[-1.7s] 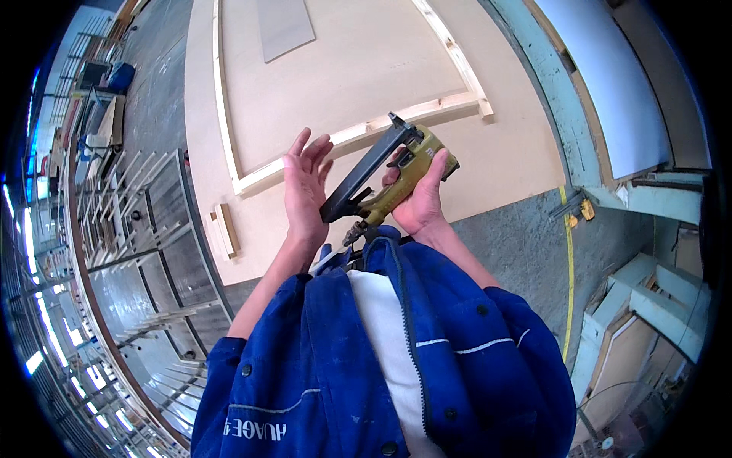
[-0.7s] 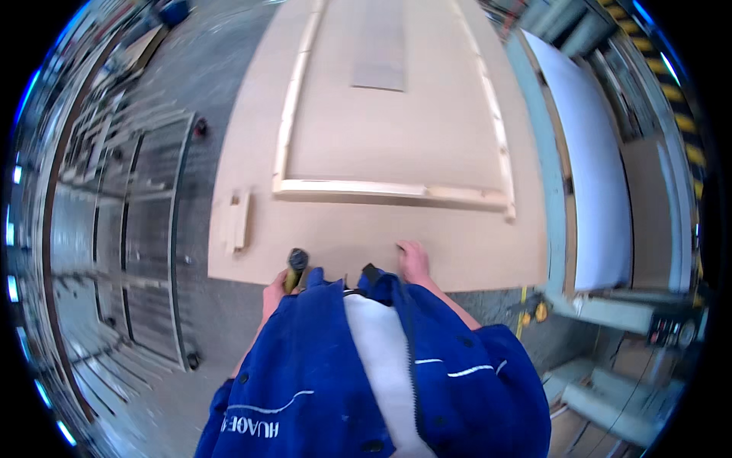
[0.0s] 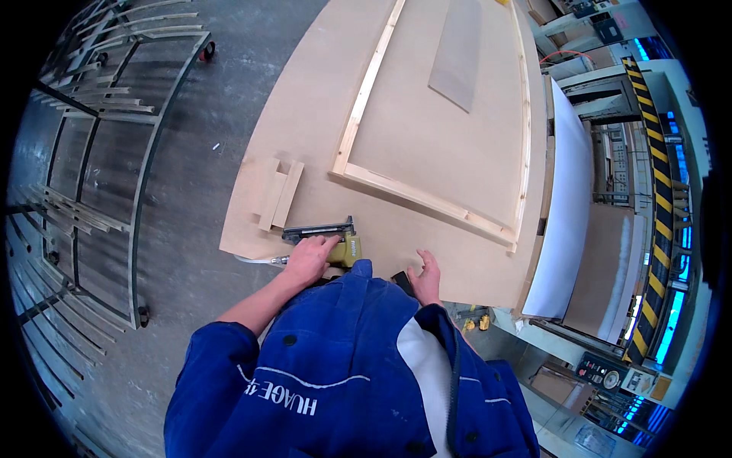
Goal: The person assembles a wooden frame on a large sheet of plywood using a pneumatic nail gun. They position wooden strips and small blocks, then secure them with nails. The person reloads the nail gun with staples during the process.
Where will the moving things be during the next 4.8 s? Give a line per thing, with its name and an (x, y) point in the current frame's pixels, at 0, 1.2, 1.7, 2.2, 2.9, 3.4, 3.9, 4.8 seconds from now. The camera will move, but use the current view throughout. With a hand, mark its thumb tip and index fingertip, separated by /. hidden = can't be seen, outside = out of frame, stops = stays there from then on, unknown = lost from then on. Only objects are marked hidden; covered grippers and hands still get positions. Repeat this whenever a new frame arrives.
short wooden block: (288, 195) (390, 186) (389, 164) (374, 172) (378, 172) (378, 172) (378, 175) (371, 173)
left hand: (328, 262)/(338, 238) (371, 184)/(380, 155) (359, 173)/(348, 153) (335, 197)/(335, 164) (334, 182)/(352, 152) (333, 177)/(351, 153) (333, 173)/(349, 154) (332, 182)/(346, 153)
right hand: (410, 269)/(419, 251) (406, 219)/(395, 202) (400, 189)/(409, 174) (396, 186)/(394, 169) (422, 216)/(421, 189) (426, 214)/(422, 196) (424, 217)/(419, 200) (419, 212)/(414, 198)

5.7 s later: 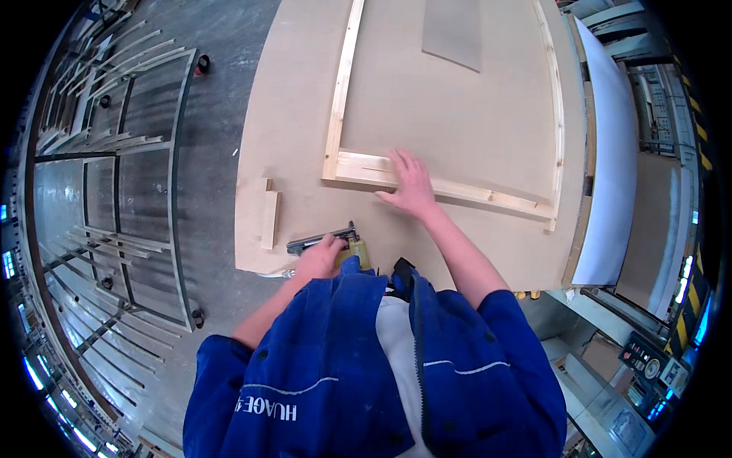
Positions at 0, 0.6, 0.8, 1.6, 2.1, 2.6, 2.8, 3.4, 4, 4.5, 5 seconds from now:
olive-yellow pneumatic nail gun: (339, 246) (330, 242) (300, 206) (318, 186) (317, 189) (294, 184) (298, 174) (310, 172) (303, 177) (322, 168) (321, 163)
left hand: (341, 257)/(343, 234) (326, 256)/(323, 239) (309, 219)/(306, 227) (326, 194)/(318, 196) (326, 196)/(316, 195) (309, 193)/(305, 190) (312, 182)/(308, 175) (325, 178)/(318, 176) (320, 186)/(315, 181) (326, 178)/(329, 168) (328, 171)/(324, 164)
right hand: (382, 192)/(391, 151) (337, 184)/(336, 146) (337, 185)/(335, 147) (335, 186)/(334, 147) (339, 185)/(340, 146) (404, 171)/(413, 151) (401, 170)/(407, 154) (400, 171)/(404, 160) stops

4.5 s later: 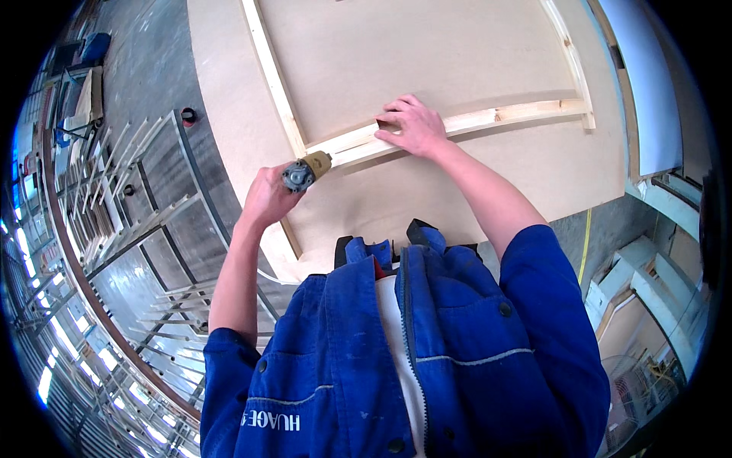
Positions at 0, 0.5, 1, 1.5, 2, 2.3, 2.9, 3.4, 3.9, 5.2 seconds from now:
olive-yellow pneumatic nail gun: (303, 172) (310, 162) (327, 156) (348, 148) (341, 231) (338, 247) (359, 240) (406, 228) stops
short wooden block: (287, 240) (287, 240) (287, 240) (287, 240) (287, 240) (287, 240) (287, 240) (287, 240) (277, 218) (508, 187)
short wooden block: (273, 243) (273, 243) (273, 243) (273, 243) (273, 243) (273, 243) (273, 243) (273, 243) (267, 213) (496, 164)
small metal staple strip: (481, 198) (481, 198) (481, 198) (481, 198) (481, 198) (481, 198) (474, 196) (515, 192) (519, 199) (519, 199)
left hand: (302, 185)/(301, 173) (304, 175)/(300, 169) (319, 171)/(317, 162) (339, 163)/(333, 157) (341, 243)/(335, 230) (348, 257)/(340, 244) (367, 246)/(355, 226) (375, 226)/(353, 211) (289, 227)/(262, 236) (487, 211)/(471, 200)
right hand: (379, 134)/(381, 119) (379, 135)/(380, 121) (379, 134)/(381, 121) (379, 133)/(380, 122) (385, 131)/(384, 112) (423, 205)/(414, 187) (475, 196)/(475, 185) (509, 189)/(508, 173) (554, 226)/(562, 207) (573, 124)/(562, 96)

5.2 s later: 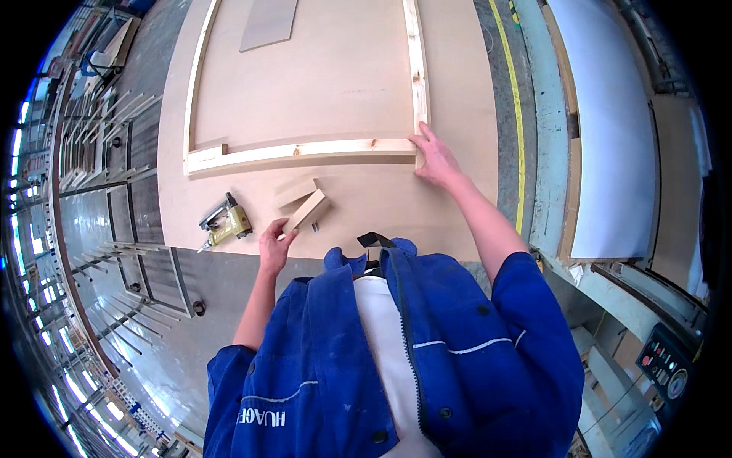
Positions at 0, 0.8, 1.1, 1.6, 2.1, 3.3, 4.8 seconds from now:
olive-yellow pneumatic nail gun: (226, 222) (226, 222) (226, 222) (226, 222) (226, 222) (308, 193) (384, 162)
short wooden block: (305, 212) (368, 140) (375, 125) (390, 130) (400, 130) stops
left hand: (295, 232)/(286, 220) (334, 156)/(336, 146) (345, 134)/(347, 129) (360, 136)/(368, 130) (263, 203)/(257, 183) (318, 203)/(316, 205) (400, 172)/(394, 185)
right hand: (421, 169)/(412, 139) (415, 160)/(407, 143) (415, 160)/(407, 142) (416, 166)/(403, 125) (414, 166)/(401, 127) (410, 163)/(400, 126) (404, 162)/(393, 125)

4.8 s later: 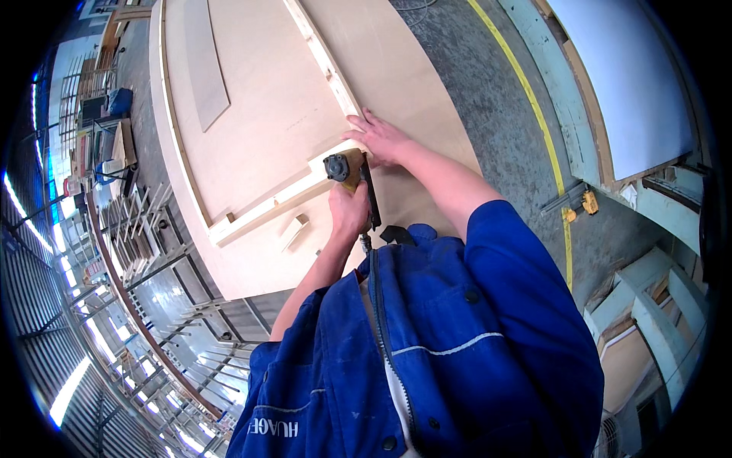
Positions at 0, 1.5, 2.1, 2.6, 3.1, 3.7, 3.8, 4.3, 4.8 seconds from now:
olive-yellow pneumatic nail gun: (349, 176) (339, 169) (341, 163) (342, 164) (297, 188) (301, 177) (299, 178) (312, 172) (322, 165)
left hand: (363, 182)/(364, 196) (353, 177)/(350, 185) (350, 171)/(348, 179) (353, 174)/(350, 181) (301, 201)/(297, 194) (298, 188)/(296, 179) (298, 187)/(295, 180) (313, 184)/(307, 178) (321, 178)/(317, 172)
right hand: (374, 164)/(345, 136) (369, 167)/(345, 135) (369, 166)/(346, 133) (370, 166)/(345, 134) (357, 153)/(346, 134) unknown

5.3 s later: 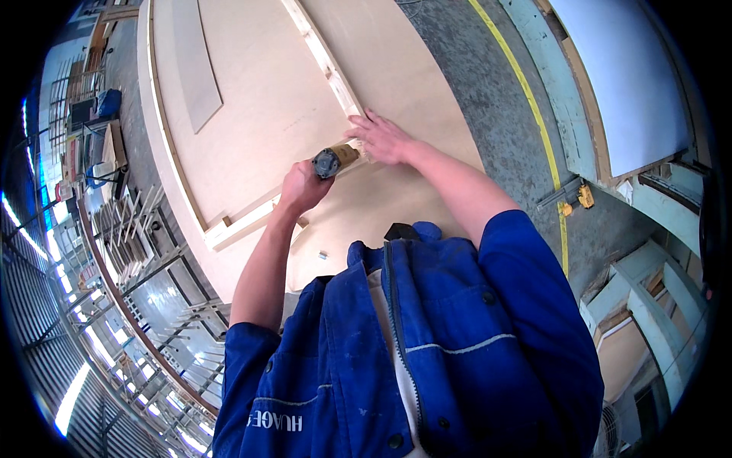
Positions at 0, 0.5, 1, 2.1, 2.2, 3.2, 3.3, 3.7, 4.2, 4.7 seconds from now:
olive-yellow pneumatic nail gun: (332, 161) (381, 167) (443, 177) (463, 194) (463, 195) (471, 189) (471, 189) (470, 184) (481, 192) (446, 203)
small metal staple strip: (323, 254) (323, 254) (323, 254) (323, 244) (322, 244) (439, 222) (441, 219) (444, 213) hidden hidden
left hand: (331, 175)/(326, 167) (382, 215)/(382, 185) (411, 204)/(395, 163) (332, 244)/(327, 243) (332, 243)/(327, 242) (433, 237)/(432, 228) (432, 235)/(432, 225) (430, 244)/(442, 221) (352, 291)/(371, 256) (297, 234)/(334, 190)
right hand: (364, 143)/(345, 129) (376, 177)/(371, 167) (450, 173)/(430, 162) (513, 173)/(459, 169) (514, 174)/(460, 169) (517, 181)/(466, 181) (517, 180)/(466, 180) (515, 178)/(460, 173) (520, 157)/(484, 168) (486, 154)/(450, 157)

